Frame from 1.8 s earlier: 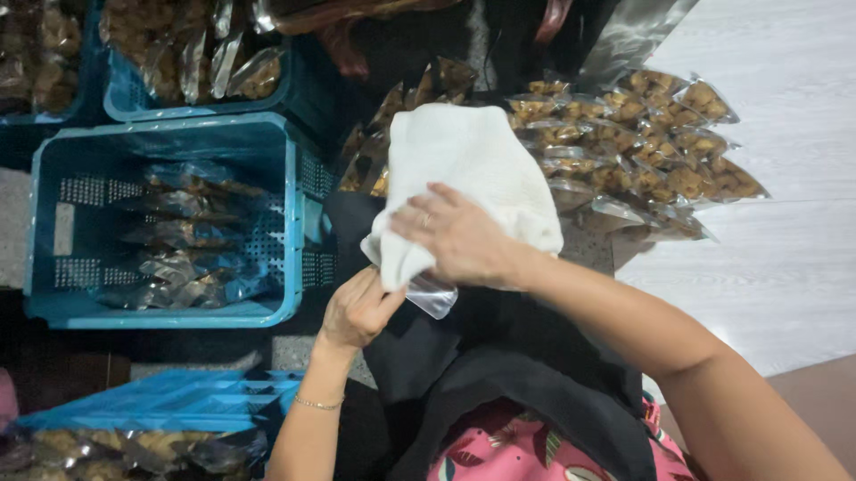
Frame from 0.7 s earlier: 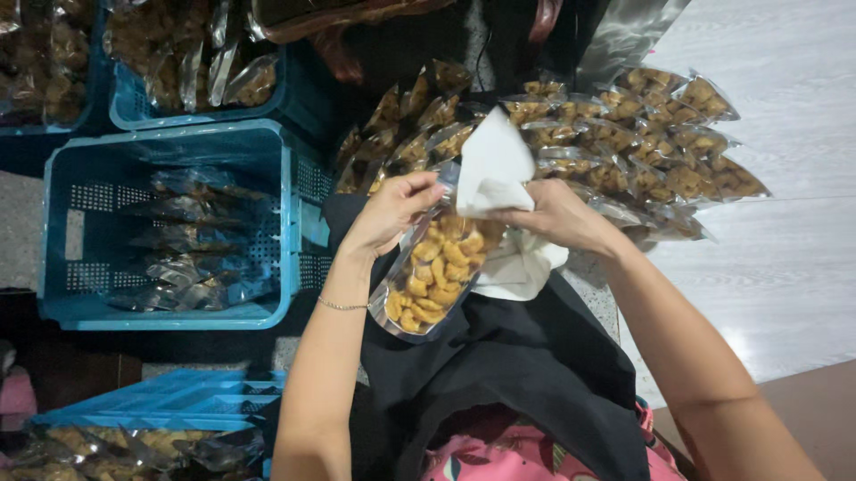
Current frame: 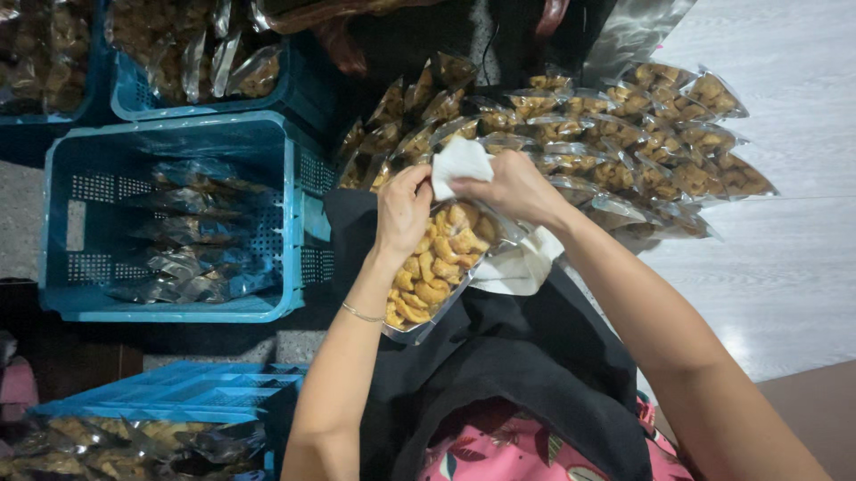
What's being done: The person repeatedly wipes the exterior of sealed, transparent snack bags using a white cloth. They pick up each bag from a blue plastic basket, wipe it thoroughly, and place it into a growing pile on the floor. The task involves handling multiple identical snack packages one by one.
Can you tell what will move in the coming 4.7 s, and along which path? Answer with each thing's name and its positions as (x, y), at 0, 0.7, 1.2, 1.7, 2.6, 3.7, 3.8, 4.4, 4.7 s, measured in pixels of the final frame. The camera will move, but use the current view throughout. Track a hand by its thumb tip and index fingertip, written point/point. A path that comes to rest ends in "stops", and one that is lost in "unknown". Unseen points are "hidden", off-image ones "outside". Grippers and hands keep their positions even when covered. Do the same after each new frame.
white cloth: (498, 220) (544, 215) (502, 224) (507, 240) (525, 249) (511, 244) stops
clear silver-backed snack bag: (436, 262) (448, 260) (439, 270) (444, 270) (447, 269) (297, 325) (317, 327) (370, 313) hidden
left hand: (429, 179)/(436, 167) (483, 181)/(472, 181) (467, 199)/(463, 170) (434, 192)/(430, 188) (445, 183)/(440, 187) (275, 338)/(268, 317) (299, 350)/(291, 330) (380, 322)/(374, 311) (284, 320)/(277, 311)
right hand: (458, 189)/(461, 183) (576, 158)/(543, 169) (477, 217)/(474, 181) (463, 201)/(460, 181) (517, 224)/(529, 213) (293, 309)/(277, 300) (315, 325)/(303, 319) (351, 288)/(333, 284) (320, 290)/(298, 278)

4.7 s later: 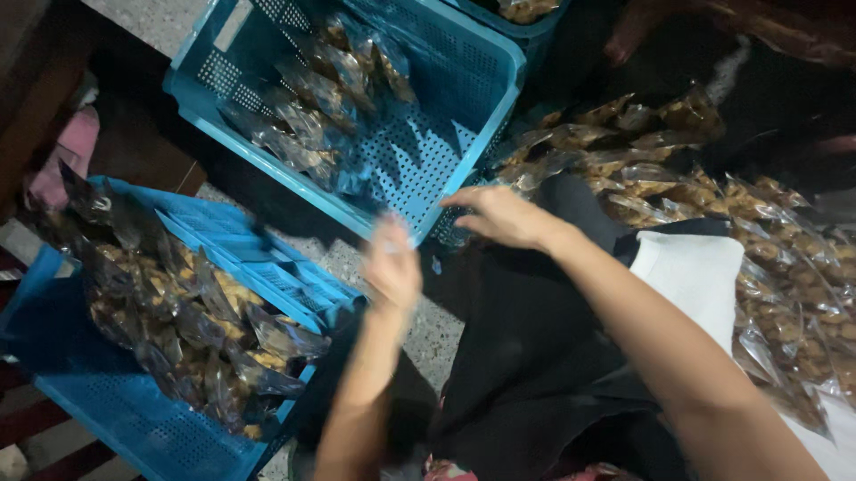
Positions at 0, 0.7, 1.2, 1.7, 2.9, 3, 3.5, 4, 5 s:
white cloth: (689, 287) (689, 287) (675, 232) (629, 257) (668, 240) (669, 240) (794, 282) (694, 275) outside
clear silver-backed snack bag: hidden (321, 158) (342, 139) (485, 128) (683, 182) (682, 190) (657, 231) (645, 223) (709, 224)
left hand: (399, 233)/(394, 220) (325, 156)/(308, 165) (338, 145)/(333, 143) (356, 184)/(355, 154) (592, 246)/(605, 213) (584, 242)/(595, 212) (590, 225)/(597, 226) (600, 206)/(603, 211) (617, 276)/(638, 266)
right hand: (457, 225)/(439, 201) (743, 268)/(746, 254) (643, 264)/(647, 225) (741, 249)/(739, 233) (622, 291)/(626, 226) (593, 272)/(610, 207) outside (696, 322)/(709, 274) outside

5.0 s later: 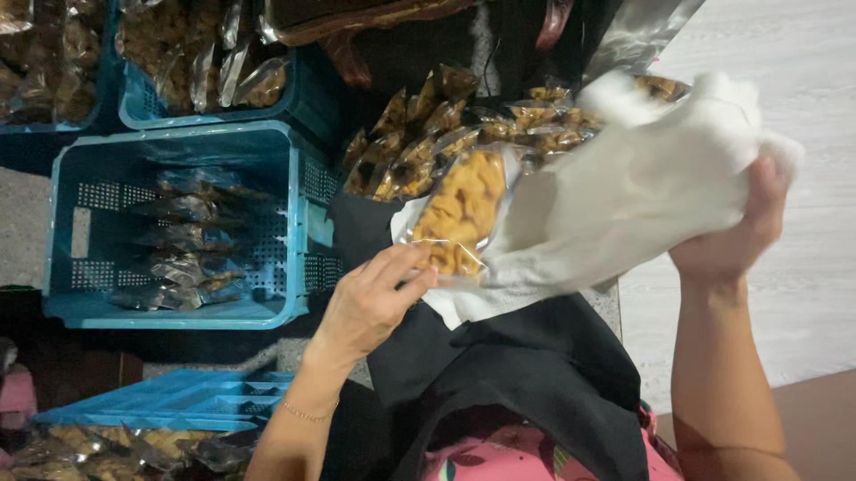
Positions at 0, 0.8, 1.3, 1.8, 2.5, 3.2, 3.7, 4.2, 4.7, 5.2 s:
white cloth: (629, 194) (570, 196) (513, 236) (529, 255) (500, 263) (554, 250) (516, 261) (512, 262) (511, 270) (511, 271)
clear silver-backed snack bag: (457, 216) (464, 232) (441, 252) (446, 240) (436, 266) (442, 248) (441, 253) (443, 252) (442, 260) (443, 261)
left hand: (415, 290)/(424, 275) (404, 299)/(416, 277) (398, 292)/(405, 272) (380, 208)/(388, 186) (454, 195)/(458, 182) (471, 185)/(460, 170) (483, 189)/(473, 185) (486, 188)/(475, 184) (479, 196)/(473, 166) (454, 184)/(454, 180)
right hand: (743, 178)/(699, 134) (646, 149)/(607, 129) (463, 195)/(488, 204) (538, 201)/(526, 212) (503, 221)/(488, 199) (612, 215)/(592, 208) (499, 224)/(504, 189) (494, 207)/(506, 175) (491, 207)/(490, 180) (469, 202)/(465, 192)

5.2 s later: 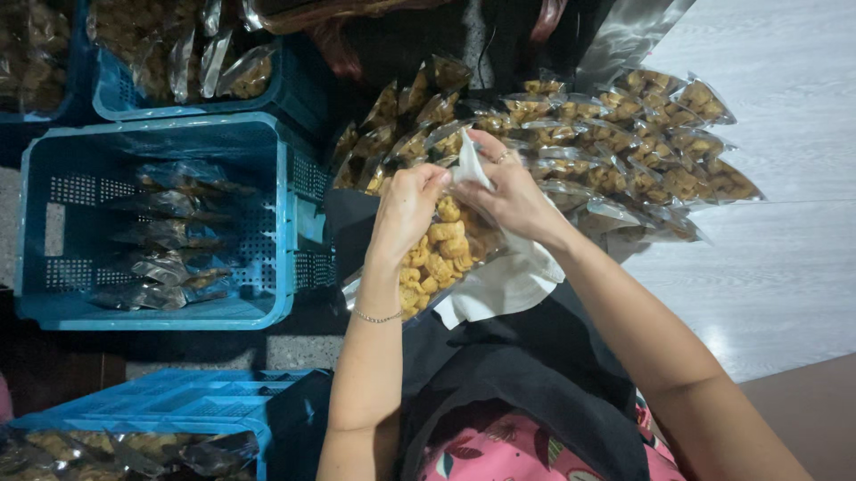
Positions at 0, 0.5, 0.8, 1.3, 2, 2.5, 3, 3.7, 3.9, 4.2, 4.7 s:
white cloth: (502, 261) (503, 268) (502, 265) (473, 259) (473, 259) (473, 259) (473, 259) (473, 259) (473, 259) (524, 247) (461, 242)
clear silver-backed snack bag: (435, 251) (429, 242) (433, 240) (747, 104) (638, 234) hidden hidden hidden hidden hidden (629, 255)
clear silver-backed snack bag: (193, 176) (193, 176) (193, 176) (193, 176) (193, 176) (193, 176) (195, 198) (171, 220) (293, 202) (428, 214) (454, 177)
left hand: (445, 174)/(444, 172) (443, 167)/(440, 167) (438, 168)/(438, 166) (608, 112)/(637, 94) (596, 199)/(606, 176) (54, 204)/(108, 209) (198, 183)/(199, 201) (177, 238)/(182, 239) (234, 250)/(230, 253) (359, 264)/(363, 259) (395, 278)/(395, 255)
right hand: (460, 192)/(455, 182) (503, 227)/(515, 230) (524, 244)/(539, 210) (708, 131)/(700, 98) (652, 252)/(652, 240) (567, 217)/(560, 228) (453, 185)/(455, 181) (514, 241)/(511, 238) (529, 256)/(521, 255) (672, 212)/(638, 188) (392, 292)/(376, 251)

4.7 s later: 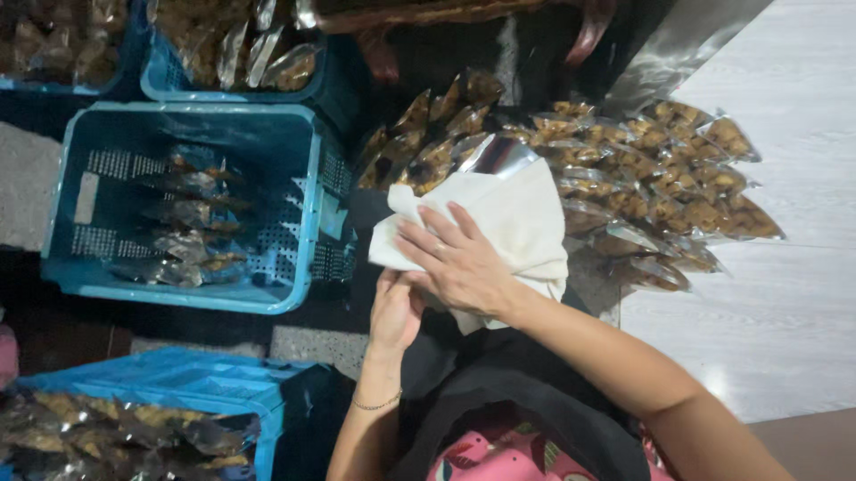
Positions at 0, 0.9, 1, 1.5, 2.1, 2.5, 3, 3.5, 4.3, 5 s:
white cloth: (488, 234) (509, 220) (523, 234) (494, 219) (579, 192) (511, 210) (600, 190) (525, 263) (510, 251) (510, 248)
clear silver-backed snack bag: (481, 167) (434, 265) (445, 249) (449, 195) (480, 196) (470, 228) (478, 228) (470, 232) (451, 258) (448, 258)
left hand: (418, 265)/(420, 242) (411, 263)/(419, 249) (414, 261)/(420, 255) (410, 256)/(416, 244) (423, 271)/(425, 261) (425, 301)/(433, 281) (416, 291)/(430, 267) (403, 276)/(409, 251) (472, 180)/(472, 169) (457, 180)/(458, 171)
right hand: (415, 278)/(403, 238) (446, 247)/(434, 215) (494, 209)/(489, 186) (461, 266)/(448, 225) (712, 141)/(671, 112) (441, 262)/(433, 235) (613, 186)/(589, 161) (517, 176)/(512, 173) (519, 215)/(516, 203) (508, 228)/(507, 216)

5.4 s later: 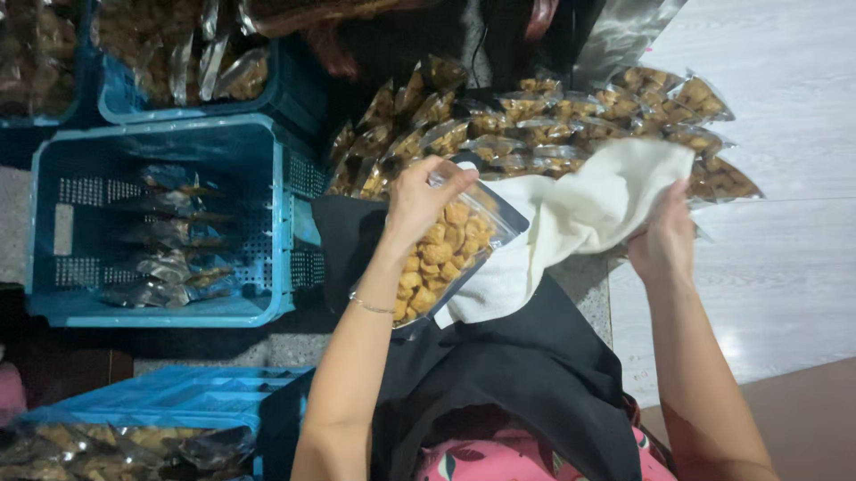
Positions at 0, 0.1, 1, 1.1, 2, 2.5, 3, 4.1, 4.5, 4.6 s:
white cloth: (562, 220) (548, 238) (572, 212) (575, 213) (503, 260) (509, 261) (500, 271) (481, 251) stops
clear silver-backed snack bag: (444, 251) (445, 249) (450, 254) (449, 251) (446, 263) (453, 260) (437, 253) (576, 217) (573, 229) (573, 229)
left hand: (470, 176)/(459, 173) (476, 178)/(463, 174) (473, 180)/(467, 176) (470, 183)/(467, 177) (456, 183)/(457, 182) (466, 180)/(466, 185) (460, 174)/(458, 174) (518, 153)/(525, 128) (134, 208)/(126, 197) (111, 239)/(106, 238)
right hand: (663, 191)/(637, 180) (651, 195)/(630, 189) (661, 149)/(645, 146) (664, 135)/(636, 132) (474, 203)/(475, 177) (470, 190)/(465, 175) (508, 232)/(515, 225) (609, 230)/(603, 212) (601, 233)/(598, 215) (582, 236)/(578, 228)

